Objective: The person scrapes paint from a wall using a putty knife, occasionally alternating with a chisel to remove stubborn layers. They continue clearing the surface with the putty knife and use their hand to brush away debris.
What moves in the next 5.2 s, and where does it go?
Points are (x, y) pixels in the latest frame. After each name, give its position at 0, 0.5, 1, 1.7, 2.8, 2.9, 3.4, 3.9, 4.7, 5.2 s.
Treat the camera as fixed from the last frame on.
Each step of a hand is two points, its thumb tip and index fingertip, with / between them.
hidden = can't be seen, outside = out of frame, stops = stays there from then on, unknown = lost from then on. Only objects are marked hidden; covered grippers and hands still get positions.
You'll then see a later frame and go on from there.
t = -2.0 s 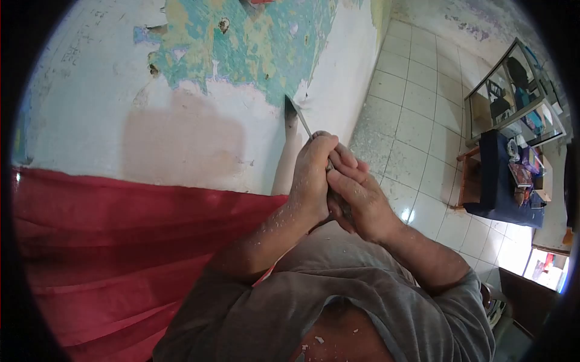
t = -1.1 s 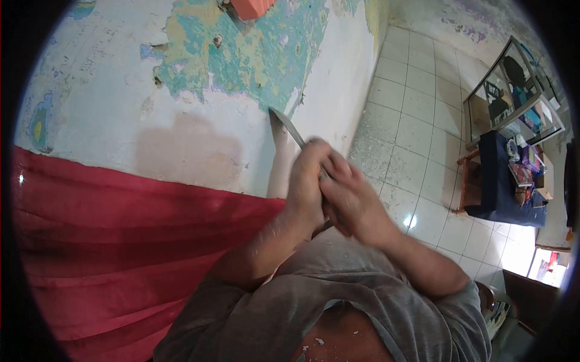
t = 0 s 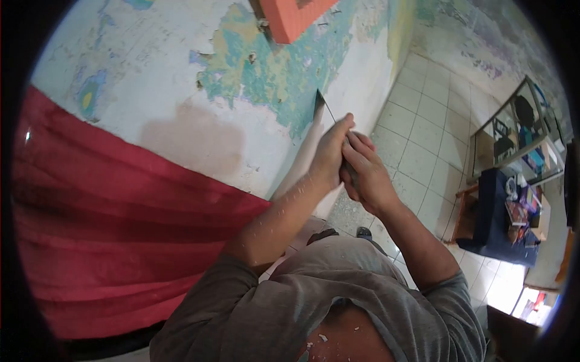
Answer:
metal putty knife: (334, 121) (394, 149) (338, 153) (275, 94) (276, 88) (290, 98) (267, 60) (272, 67) (250, 43) (285, 83)
left hand: (351, 119)/(359, 132) (351, 105)/(328, 75) (347, 165)/(354, 149) (253, 63)/(294, 81) (245, 39)/(282, 69) (254, 54)/(291, 78) (224, 4)/(267, 33) (230, 10)/(272, 38) outside/(261, 23) (262, 45)/(292, 67)
right hand: (347, 144)/(336, 135) (395, 178)/(385, 147) (366, 173)/(339, 184) (318, 110)/(282, 113) (329, 120)/(285, 102) (333, 123)/(291, 99) (319, 97)/(272, 93) (325, 93)/(273, 70) (315, 70)/(263, 57) (332, 120)/(295, 84)

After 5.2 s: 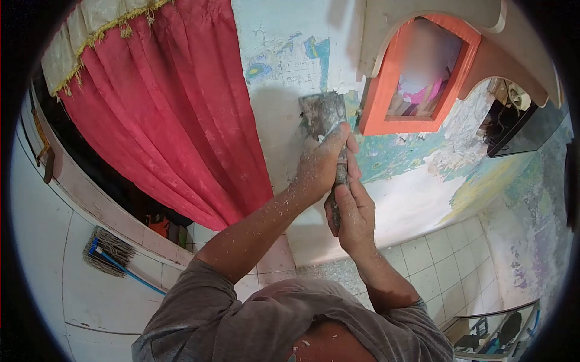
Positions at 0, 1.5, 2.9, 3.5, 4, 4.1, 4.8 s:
metal putty knife: (338, 152) (350, 144) (336, 162) (341, 153) (343, 139) (345, 128) (339, 119)
left hand: (344, 124)/(350, 147) (357, 111)/(364, 137) (342, 121)/(347, 144) (347, 117)/(354, 146) (347, 104)/(351, 127) (353, 88)/(358, 115) (343, 73)/(350, 100)
right hand: (340, 190)/(345, 157) (358, 174)/(361, 142) (339, 186)/(327, 167) (342, 184)/(331, 164) (347, 168)/(349, 132) (345, 158)/(340, 131) (342, 157)/(338, 123)

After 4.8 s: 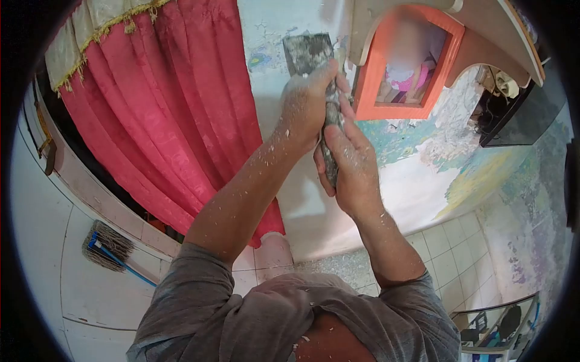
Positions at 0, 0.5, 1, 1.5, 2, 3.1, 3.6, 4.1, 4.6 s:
metal putty knife: (329, 101) (328, 130) (341, 147) (345, 121) (344, 130) (350, 200) (355, 231) (355, 232) (344, 229)
left hand: (332, 60)/(340, 86) (333, 90)/(339, 111) (344, 111)/(348, 134) (350, 91)/(353, 116) (353, 102)/(355, 126) (315, 129)/(306, 123) (350, 74)/(347, 56) (337, 64)/(341, 38) (321, 97)/(339, 63)
right hand: (332, 133)/(329, 107) (331, 151)/(327, 132) (343, 168)/(328, 171) (344, 144)/(330, 148) (345, 149)/(332, 154) (358, 219)/(343, 216) (360, 249)/(348, 246) (358, 250)/(348, 247) (340, 244)/(336, 237)

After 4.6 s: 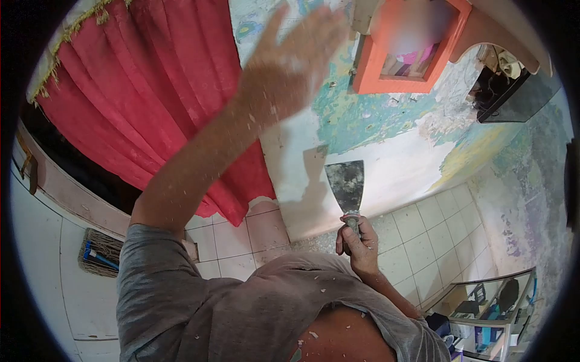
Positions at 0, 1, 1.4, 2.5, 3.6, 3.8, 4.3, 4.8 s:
metal putty knife: (350, 211) (343, 166) (350, 156) (350, 151) (348, 149) (337, 140) (351, 154) (350, 142)
left hand: (323, 68)/(344, 32) (323, 147)/(356, 161) (332, 141)/(363, 160) (330, 135)/(357, 148) (333, 134)/(356, 149) (322, 124)/(347, 140) (331, 132)/(353, 146) (332, 124)/(357, 137)
right hand: (347, 228)/(341, 220) (360, 188)/(343, 172) (369, 170)/(351, 170) (367, 163)/(350, 160) (367, 163)/(345, 160) (356, 154)/(335, 153) (370, 163)/(345, 159) (368, 158)/(350, 152)

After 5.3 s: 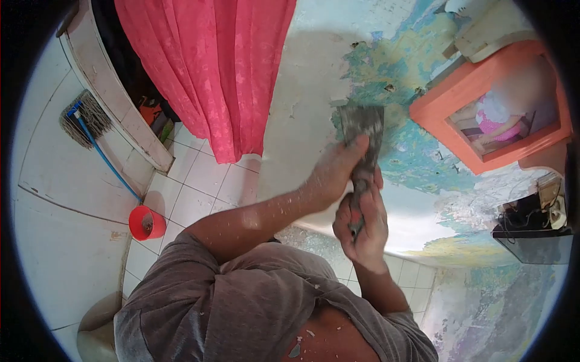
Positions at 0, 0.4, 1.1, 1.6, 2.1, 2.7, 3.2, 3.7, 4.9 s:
metal putty knife: (364, 167) (359, 136) (363, 159) (358, 173) (353, 162) (358, 169) (358, 151) (361, 161) (358, 133)
left hand: (362, 123)/(375, 163) (358, 106)/(374, 144) (360, 129)/(371, 155) (352, 145)/(369, 164) (351, 130)/(367, 160) (354, 137)/(367, 171) (354, 119)/(366, 151) (361, 130)/(369, 168) (361, 103)/(367, 140)
right hand: (366, 194)/(350, 175) (365, 171)/(347, 153) (369, 188)/(353, 167) (364, 197)/(356, 174) (354, 194)/(358, 165) (366, 196)/(353, 170) (349, 186)/(352, 164) (342, 198)/(359, 167) (341, 210)/(348, 176)

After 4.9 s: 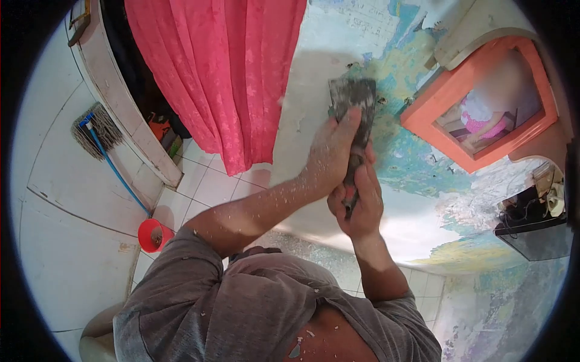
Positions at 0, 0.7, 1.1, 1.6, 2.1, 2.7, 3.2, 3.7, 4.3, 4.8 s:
metal putty knife: (357, 142) (358, 149) (353, 172) (355, 186) (346, 170) (344, 171) (344, 171) (345, 193) (359, 189) (361, 195)
left hand: (357, 116)/(365, 148) (356, 116)/(369, 156) (344, 147)/(364, 185) (348, 160)/(364, 195) (341, 135)/(357, 179) (343, 137)/(355, 179) (344, 141)/(354, 179) (344, 166)/(355, 191) (354, 173)/(368, 185) (354, 173)/(368, 187)
right hand: (345, 213)/(350, 182) (367, 179)/(347, 156) (358, 195)/(345, 182) (363, 205)/(349, 190) (349, 191)/(341, 174) (350, 190)/(337, 180) (350, 194)/(335, 181) (351, 214)/(339, 198) (367, 208)/(357, 193) (365, 207)/(356, 191)

